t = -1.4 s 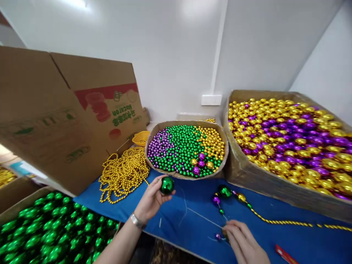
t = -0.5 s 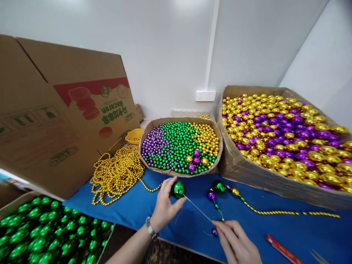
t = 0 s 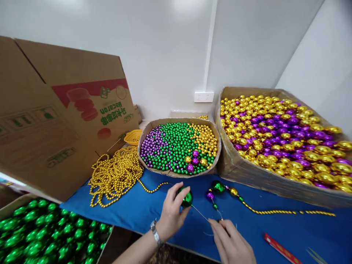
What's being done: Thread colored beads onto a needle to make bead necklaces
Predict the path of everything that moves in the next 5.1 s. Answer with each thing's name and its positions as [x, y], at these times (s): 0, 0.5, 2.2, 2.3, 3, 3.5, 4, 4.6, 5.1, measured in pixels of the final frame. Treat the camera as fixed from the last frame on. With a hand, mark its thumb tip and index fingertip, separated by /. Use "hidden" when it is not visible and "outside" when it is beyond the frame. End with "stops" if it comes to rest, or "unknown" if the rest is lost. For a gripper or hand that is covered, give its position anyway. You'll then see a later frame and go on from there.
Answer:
long threading needle: [199, 213] [199, 210] hidden [211, 190] [205, 192] [209, 210] [225, 202] outside [284, 216]
large green bead: [186, 198] [197, 208] hidden [218, 206] [212, 204] [204, 215] [211, 224] [201, 205] [194, 192]
small gold bead: hidden hidden hidden hidden [199, 179] hidden hidden [194, 183] [203, 203]
left hand: [188, 205]/[189, 188] [192, 210]/[188, 187] [208, 150]/[209, 148] [207, 152]/[209, 151] [199, 178]/[201, 175] [201, 196]/[201, 197] [224, 239]/[228, 215] [196, 203]/[204, 194] [195, 169]/[195, 164]

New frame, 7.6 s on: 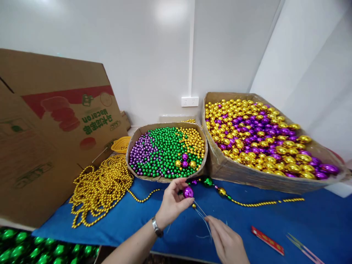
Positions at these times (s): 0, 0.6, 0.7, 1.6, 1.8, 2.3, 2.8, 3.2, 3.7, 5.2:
long threading needle: [199, 208] [195, 197] [199, 196] [196, 196] [196, 196] [197, 198] [199, 194] [199, 194] [197, 202] [197, 203]
purple oval bead: [188, 193] [202, 207] [207, 208] [204, 209] [204, 210] [204, 209] [208, 209] [208, 208] [203, 209] [206, 214]
small green bead: hidden hidden hidden [185, 181] [184, 182] [191, 190] [202, 198] [202, 198] [196, 200] [199, 206]
gold oval bead: [178, 164] [178, 164] [178, 164] [178, 164] [178, 164] [178, 164] [182, 164] [186, 180] [189, 191] [188, 194]
left hand: [193, 199]/[186, 180] [187, 191]/[185, 174] [176, 173]/[176, 165] [183, 178]/[187, 178] [183, 179]/[187, 179] [188, 183]/[192, 182] [184, 163]/[184, 160] [184, 176]/[187, 172] [190, 190]/[192, 180] [190, 194]/[191, 186]
right hand: [213, 225]/[204, 217] [214, 226]/[206, 218] [216, 226]/[209, 216] [215, 226]/[207, 218] [215, 226]/[207, 217] [215, 225]/[207, 216] [219, 225]/[210, 216] [219, 225]/[211, 216] [215, 224]/[208, 215] [215, 226]/[211, 220]

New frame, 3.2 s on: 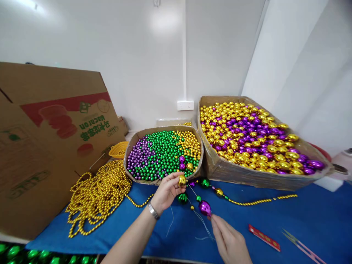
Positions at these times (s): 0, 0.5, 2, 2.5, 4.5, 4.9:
long threading needle: [196, 195] [195, 203] [194, 204] [193, 204] [197, 202] [195, 204]
purple oval bead: [205, 208] [200, 210] [203, 215] stops
small green bead: [199, 199] [193, 202] [196, 207] [196, 208] [200, 207] [197, 208]
gold oval bead: [182, 181] [186, 192] [185, 194] [184, 194] [193, 197] [190, 198]
left hand: [180, 178]/[183, 174] [186, 191]/[188, 182] [186, 195]/[188, 187] [185, 195]/[188, 187] [151, 162]/[149, 159] [162, 166]/[164, 165]

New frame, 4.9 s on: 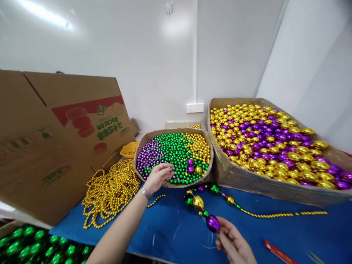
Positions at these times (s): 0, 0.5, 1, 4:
purple oval bead: [213, 224] [214, 224] [216, 223] [168, 203]
small green bead: [206, 214] [206, 215] [208, 215] [171, 213]
gold oval bead: [198, 203] [198, 204] [200, 207] [174, 221]
small purple bead: [171, 169] [189, 190] [194, 198] [181, 227]
left hand: [170, 168]/[172, 167] [187, 188]/[190, 184] [197, 200]/[196, 195] [106, 205]/[110, 198]
right hand: [221, 230]/[217, 219] [223, 231]/[218, 219] [223, 232]/[220, 221] [214, 242]/[208, 233]

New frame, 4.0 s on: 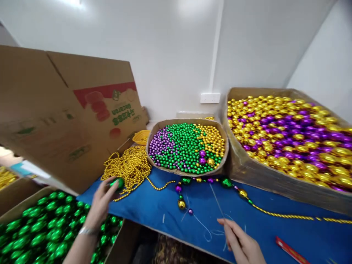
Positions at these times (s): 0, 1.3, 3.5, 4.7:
long threading needle: [217, 200] [202, 210] hidden [215, 194]
large green bead: [118, 184] [177, 182] hidden [229, 206]
left hand: [123, 182]/[125, 177] [172, 177]/[184, 182] [203, 162]/[202, 155] [208, 171]/[210, 171]
right hand: [224, 228]/[217, 219] [220, 235]/[210, 226] unknown

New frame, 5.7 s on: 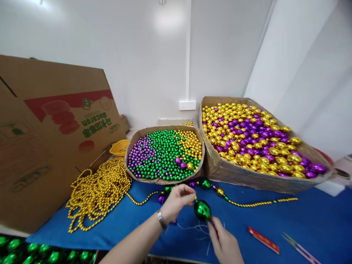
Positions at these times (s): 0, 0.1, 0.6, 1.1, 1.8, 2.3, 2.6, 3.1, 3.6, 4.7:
long threading needle: [199, 205] [199, 206] [201, 190] [195, 192] [196, 197] [197, 200] [194, 192] [192, 193] [192, 194] [198, 195]
large green bead: [202, 210] [203, 213] [204, 223] stops
purple oval bead: [183, 166] [183, 166] [183, 166] [183, 165] [181, 176] [187, 186] [200, 201] [198, 204] [199, 205] [203, 203]
small green bead: hidden hidden hidden hidden hidden hidden hidden hidden [182, 178] [197, 193]
gold oval bead: [190, 166] [190, 166] [190, 166] [190, 166] [190, 166] [190, 166] [190, 166] [190, 166] [190, 166] [185, 170]
left hand: [195, 192]/[193, 190] [197, 196]/[195, 197] [196, 174]/[199, 176] [183, 162]/[184, 160] [179, 171]/[180, 171] [188, 185]/[187, 181] [184, 179]/[185, 175] [174, 170]/[174, 169] [181, 175]/[183, 175] [183, 166]/[184, 166]
right hand: [211, 226]/[206, 221] [211, 224]/[207, 219] [206, 202]/[200, 196] [209, 210]/[202, 204] [209, 216]/[202, 208] [207, 216]/[200, 210] [208, 215]/[202, 209] [207, 216]/[201, 209] [207, 218]/[201, 211] [210, 216]/[204, 211]

